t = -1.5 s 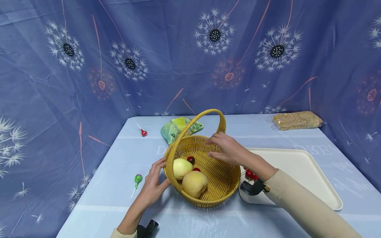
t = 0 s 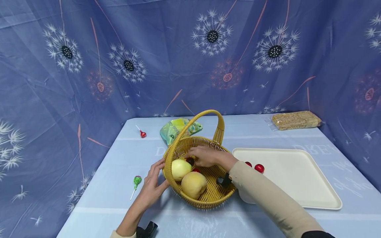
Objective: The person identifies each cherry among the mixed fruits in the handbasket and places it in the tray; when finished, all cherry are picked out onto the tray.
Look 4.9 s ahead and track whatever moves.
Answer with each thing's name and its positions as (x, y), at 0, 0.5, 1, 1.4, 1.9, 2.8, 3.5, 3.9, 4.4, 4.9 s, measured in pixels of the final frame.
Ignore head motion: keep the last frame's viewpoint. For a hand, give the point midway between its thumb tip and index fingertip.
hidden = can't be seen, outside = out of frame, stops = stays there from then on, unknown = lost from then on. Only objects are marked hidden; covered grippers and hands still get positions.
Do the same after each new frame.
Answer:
dark red cherry: (190, 161) (192, 162) (194, 159) (196, 153) (222, 151) (254, 165) (255, 168) stops
right hand: (190, 163) (192, 165) (193, 162) (195, 156) (221, 155) (255, 168) (255, 171) (256, 168) (243, 160) (217, 153)

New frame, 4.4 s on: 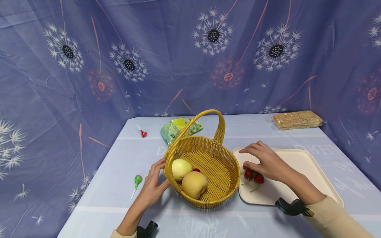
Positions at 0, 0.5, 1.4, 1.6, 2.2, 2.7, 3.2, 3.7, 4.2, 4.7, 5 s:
bright red cherry: (196, 171) (196, 171) (196, 171) (196, 171) (196, 171) (196, 170) (196, 167) (202, 155) (224, 154) (247, 158) (254, 168)
right hand: (244, 160) (218, 153) (194, 152) (193, 156) (195, 169) (197, 174) (196, 170) (202, 157) (225, 156) (250, 161) (255, 171)

